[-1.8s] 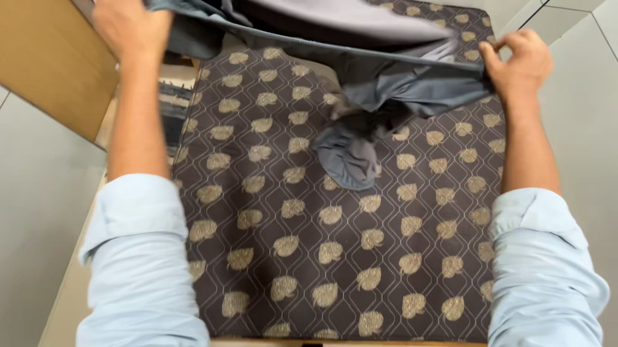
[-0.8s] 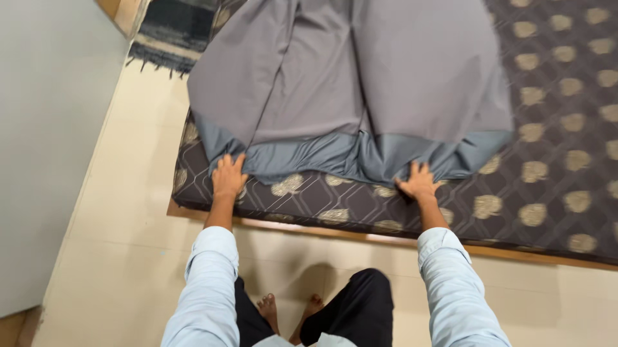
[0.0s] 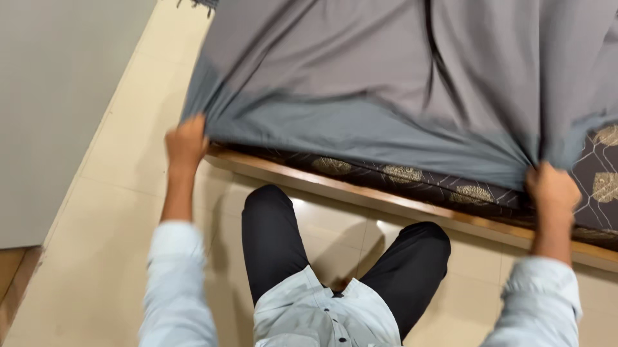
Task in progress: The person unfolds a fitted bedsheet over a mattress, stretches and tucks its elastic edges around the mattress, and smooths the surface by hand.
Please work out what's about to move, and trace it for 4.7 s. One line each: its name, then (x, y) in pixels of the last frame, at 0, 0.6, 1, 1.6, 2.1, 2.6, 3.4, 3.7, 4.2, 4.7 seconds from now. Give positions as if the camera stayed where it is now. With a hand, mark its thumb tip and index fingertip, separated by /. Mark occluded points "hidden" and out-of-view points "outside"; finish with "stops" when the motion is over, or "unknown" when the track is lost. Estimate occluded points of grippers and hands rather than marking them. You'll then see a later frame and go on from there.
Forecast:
grey fitted bedsheet: (396, 72) (394, 70) (380, 78) (359, 88) (356, 105) (350, 104) (346, 107) (343, 102) (344, 99) (346, 95)
left hand: (211, 134)/(206, 121) (218, 114)/(202, 98) (200, 123)/(205, 126) (205, 127)/(210, 134) (214, 144)/(221, 140) (194, 146)/(195, 138) (172, 149)/(184, 137) (197, 151)/(190, 146) (201, 138)/(200, 116) (210, 144)/(200, 126)
right hand: (530, 164)/(539, 167) (350, 173)/(354, 154) (348, 208)/(343, 202) (265, 164)/(257, 150) (264, 158)/(259, 149) (268, 162)/(268, 156) (263, 158)/(250, 137) (259, 161)/(248, 137) (239, 136)/(244, 128) (229, 132)/(233, 124)

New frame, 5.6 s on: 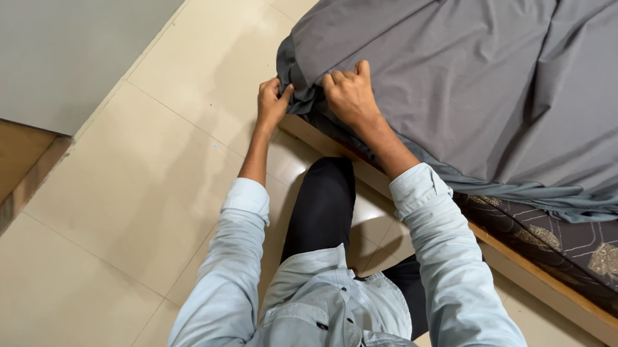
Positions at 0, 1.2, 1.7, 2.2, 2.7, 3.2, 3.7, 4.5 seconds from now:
grey fitted bedsheet: (459, 87) (464, 103) (477, 112) (483, 125) (463, 141) (454, 139) (456, 139) (441, 145)
left hand: (290, 89)/(284, 91) (323, 104)/(318, 86) (346, 103)/(353, 84) (401, 97)/(395, 91) (405, 128)/(408, 107) (360, 173)/(367, 159) (368, 151)/(365, 149) (372, 162)/(381, 155)
right hand: (331, 85)/(334, 90) (352, 157)/(360, 144) (429, 180)/(438, 175) (503, 192)/(510, 196) (507, 226)/(510, 222) (434, 226)/(435, 216) (404, 184)/(403, 172) (412, 184)/(412, 183)

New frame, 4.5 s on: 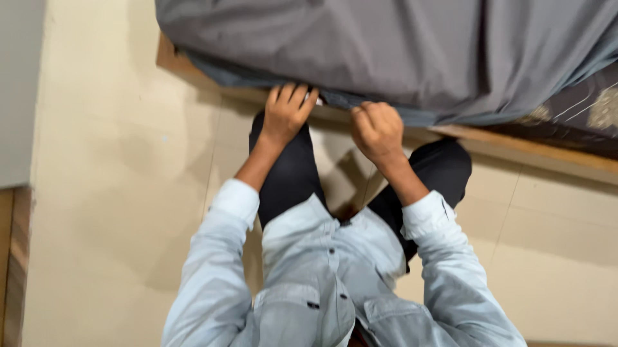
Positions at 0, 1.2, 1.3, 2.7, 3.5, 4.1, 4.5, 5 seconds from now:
grey fitted bedsheet: (377, 48) (371, 53) (371, 52) (381, 40) (373, 40) (408, 46) (418, 45) (418, 46)
left hand: (309, 99)/(316, 87) (306, 119)/(295, 91) (311, 127)/(296, 92) (246, 80)/(231, 71) (409, 43)/outside stops
right hand: (358, 109)/(356, 109) (362, 116)/(354, 102) (354, 123)/(356, 106) (379, 130)/(389, 114) (553, 87)/(585, 76) (603, 121)/(597, 129) (612, 147)/outside (580, 101)/(586, 107)

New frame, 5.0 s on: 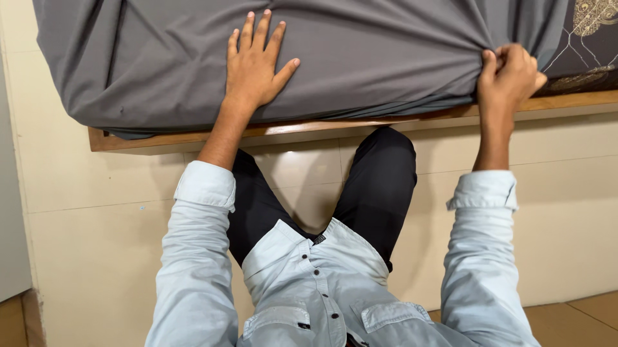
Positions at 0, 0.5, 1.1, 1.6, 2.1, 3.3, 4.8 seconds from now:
grey fitted bedsheet: (314, 56) (313, 55) (311, 57) (319, 53) (316, 55) (317, 49) (289, 42)
left hand: (296, 61)/(280, 23) (296, 60)/(281, 22) (321, 122)/(318, 126) (326, 133)/(333, 118) (341, 141)/(338, 117) (314, 155)/(318, 123) unknown
right hand: (485, 54)/(492, 58) (477, 95)/(473, 95) (471, 106)/(487, 109) (368, 125)/(363, 112) (380, 123)/(386, 116) (368, 114)/(388, 114) outside

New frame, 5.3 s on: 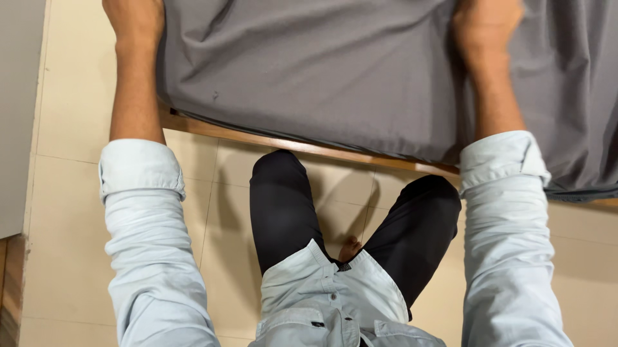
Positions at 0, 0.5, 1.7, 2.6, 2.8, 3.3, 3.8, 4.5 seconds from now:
grey fitted bedsheet: (381, 72) (388, 64) (386, 67) (395, 68) (387, 64) (377, 68) (377, 70) (395, 64)
right hand: (481, 2)/(482, 7) outside (414, 82)/(423, 80) (411, 81)/(420, 81) (409, 80)/(418, 76) (400, 75)/(417, 60) (400, 58)/(414, 55) (435, 27)/(442, 29)

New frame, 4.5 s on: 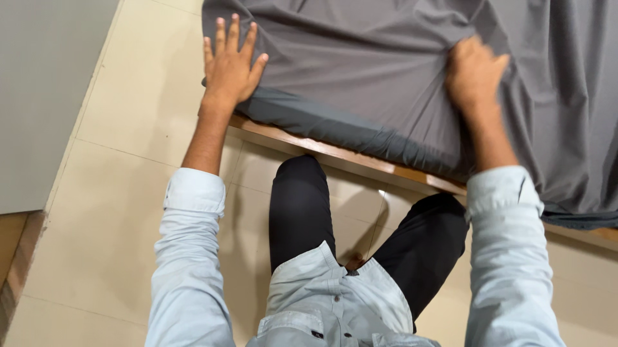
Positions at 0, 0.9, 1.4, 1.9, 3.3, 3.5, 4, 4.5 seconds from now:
grey fitted bedsheet: (415, 82) (429, 87) (425, 81) (422, 75) (415, 76) (416, 74) (417, 70) (420, 75)
left hand: (265, 56)/(253, 23) (302, 9)/outside outside outside (210, 104)/(210, 94) (221, 111)/(211, 84) (202, 78)/(225, 78) (204, 60)/(226, 68)
right hand: (451, 56)/(457, 59) (531, 47)/(543, 41) (559, 55)/(563, 50) (555, 54)/(556, 59) (426, 129)/(436, 114) stops

